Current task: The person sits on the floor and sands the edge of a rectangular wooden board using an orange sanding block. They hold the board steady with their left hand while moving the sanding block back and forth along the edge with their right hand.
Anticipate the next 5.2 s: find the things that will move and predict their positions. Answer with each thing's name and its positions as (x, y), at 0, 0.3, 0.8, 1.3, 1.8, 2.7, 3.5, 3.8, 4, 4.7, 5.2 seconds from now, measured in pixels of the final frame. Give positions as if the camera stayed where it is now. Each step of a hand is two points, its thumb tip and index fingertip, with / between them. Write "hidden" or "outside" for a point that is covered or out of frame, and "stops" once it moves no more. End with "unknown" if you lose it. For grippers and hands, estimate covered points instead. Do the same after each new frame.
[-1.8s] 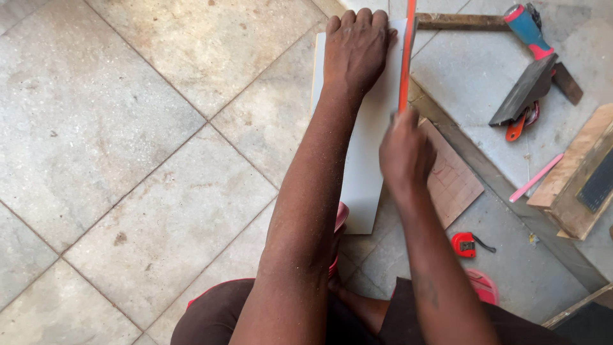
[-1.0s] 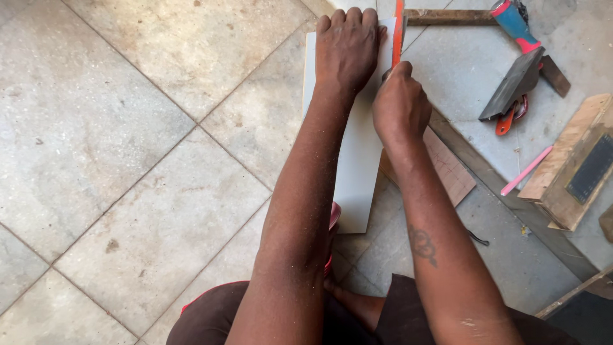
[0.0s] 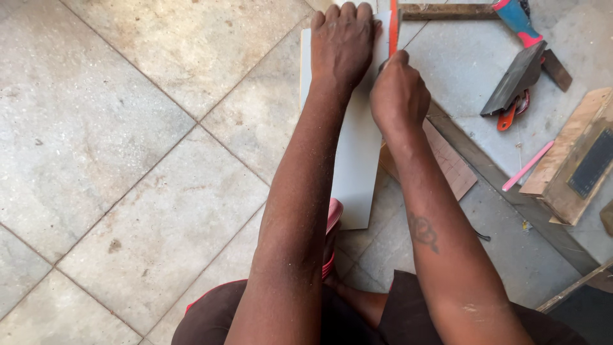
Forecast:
white rectangular board: (351, 127) (352, 128) (336, 122) (334, 122) (335, 123) (342, 129) (343, 124) (331, 121) (334, 119) (340, 120) (341, 121)
orange hacksaw: (394, 29) (390, 62) (378, 52) (368, 55) (373, 56) (386, 24) (384, 33) (367, 53) (369, 54) (378, 48) (383, 48)
left hand: (378, 23)/(361, 27) (374, 21)/(358, 25) (348, 17)/(332, 27) (349, 21)/(334, 29) (352, 21)/(335, 27) (363, 24)/(348, 27) (367, 20)/(351, 26) (348, 17)/(331, 26) (349, 16)/(331, 22) (359, 18)/(342, 25) (363, 17)/(346, 23)
right hand: (386, 77)/(392, 77) (374, 127)/(382, 133) (373, 130)/(392, 91) (372, 134)/(385, 82) (373, 137)/(387, 89) (377, 90)/(398, 45) (374, 110)/(395, 64) (366, 126)/(382, 80) (374, 138)/(386, 89) (378, 129)/(394, 80) (380, 121)/(398, 72)

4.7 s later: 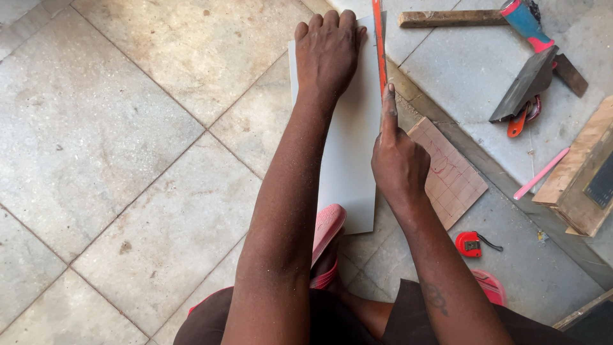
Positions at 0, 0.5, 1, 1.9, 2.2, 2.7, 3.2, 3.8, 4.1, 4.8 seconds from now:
white rectangular board: (345, 127) (346, 128) (352, 131) (346, 128) (346, 128) (353, 127) (360, 134) (361, 144) stops
orange hacksaw: (381, 58) (386, 57) (394, 46) (385, 67) (386, 113) (410, 65) (416, 47) (418, 76) (432, 75) (429, 39)
left hand: (362, 28)/(345, 36) (366, 27)/(350, 34) (381, 30)/(365, 32) (367, 29)/(353, 32) (368, 28)/(353, 30) (382, 25)/(365, 28) (393, 35)/(376, 36) (412, 51)/(385, 63) (418, 48)/(390, 58) (405, 35)/outside
right hand: (383, 136)/(397, 88) (384, 128)/(401, 80) (384, 132)/(401, 86) (378, 144)/(396, 101) (384, 175)/(401, 141) (398, 139)/(413, 115) (410, 132)/(432, 82) (401, 148)/(400, 157) (426, 149)/(399, 153) (405, 135)/(434, 98)

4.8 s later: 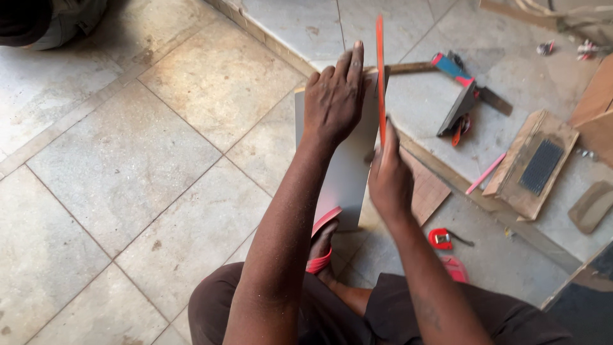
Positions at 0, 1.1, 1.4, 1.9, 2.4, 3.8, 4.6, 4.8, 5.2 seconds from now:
orange hacksaw: (381, 79) (387, 79) (386, 66) (386, 79) (389, 87) (387, 87) (384, 72) (388, 85) (385, 88)
left hand: (362, 77)/(352, 41) (370, 76)/(357, 44) (369, 75)/(360, 43) (366, 74)/(359, 43) (369, 75)/(359, 46) (369, 77)/(360, 47) (373, 80)/(362, 55) stops
right hand: (378, 149)/(393, 118) (376, 151)/(386, 146) (379, 137)/(387, 132) (376, 153)/(385, 142) (383, 156)/(388, 149) (378, 150)/(385, 145) (384, 130)/(390, 126) (383, 149)/(389, 144) (381, 157)/(388, 153)

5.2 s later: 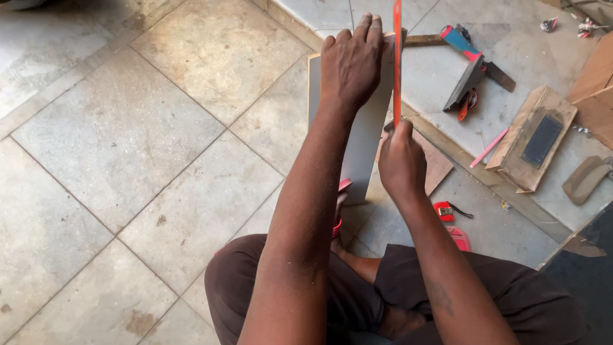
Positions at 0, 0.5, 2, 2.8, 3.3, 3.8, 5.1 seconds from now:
white rectangular board: (362, 128) (361, 120) (345, 126) (347, 126) (348, 129) (345, 122) (346, 124)
orange hacksaw: (397, 61) (400, 56) (386, 65) (383, 59) (380, 90) (380, 75) (390, 92)
left hand: (383, 44)/(372, 23) (385, 31)/(376, 7) (369, 40)/(358, 38) (367, 41)/(361, 43) (365, 43)/(361, 50) (365, 40)/(366, 44) (356, 41)/(352, 47)
right hand: (390, 133)/(396, 129) (386, 129)/(392, 125) (379, 125)/(384, 117) (379, 89)/(387, 85) (365, 146)/(372, 140) (367, 121)/(377, 114) (381, 157)/(383, 151)

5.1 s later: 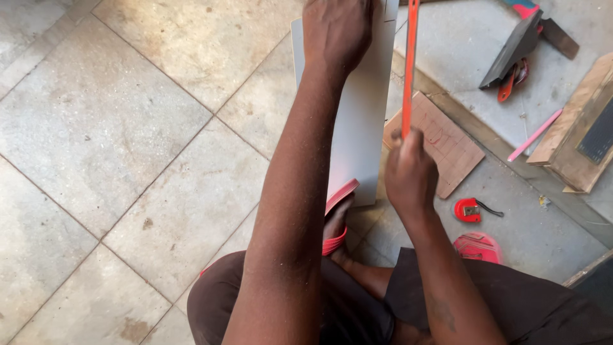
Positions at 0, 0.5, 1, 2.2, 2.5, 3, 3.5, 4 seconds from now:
orange hacksaw: (410, 65) (388, 43) (388, 45) (388, 36) (388, 43) (386, 40) (402, 46) (397, 46)
right hand: (396, 145)/(399, 138) (380, 103)/(385, 99) (376, 100)/(386, 95) (376, 92)/(387, 83) (375, 100)/(386, 96) (373, 107)/(382, 107) (397, 122)/(401, 114) (391, 119)/(396, 112)

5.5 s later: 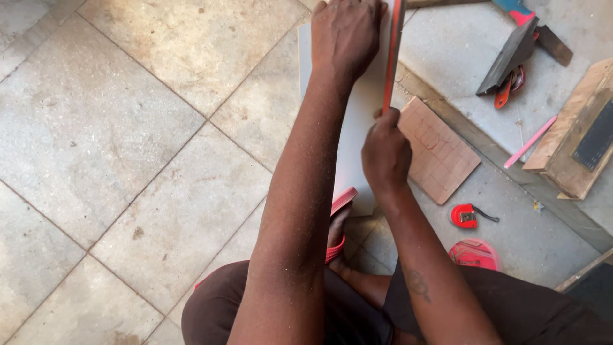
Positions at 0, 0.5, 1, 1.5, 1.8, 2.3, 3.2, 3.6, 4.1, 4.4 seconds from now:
orange hacksaw: (393, 54) (393, 55) (395, 54) (393, 36) (395, 21) (396, 12) (396, 11) (382, 38) (399, 31) (387, 35)
left hand: (374, 3)/(370, 10) outside/(370, 8) outside/(371, 6) (372, 1)/(371, 7) (370, 2)/(369, 9) outside/(367, 3) (374, 1)/(365, 10) outside/(355, 9) stops
right hand: (379, 112)/(388, 112) (379, 117)/(388, 114) (388, 131)/(404, 95) (385, 112)/(402, 72) (390, 91)/(408, 43) (392, 83)/(410, 34) (388, 83)/(408, 35) (374, 123)/(390, 83) (388, 109)/(396, 104) (382, 113)/(390, 109)

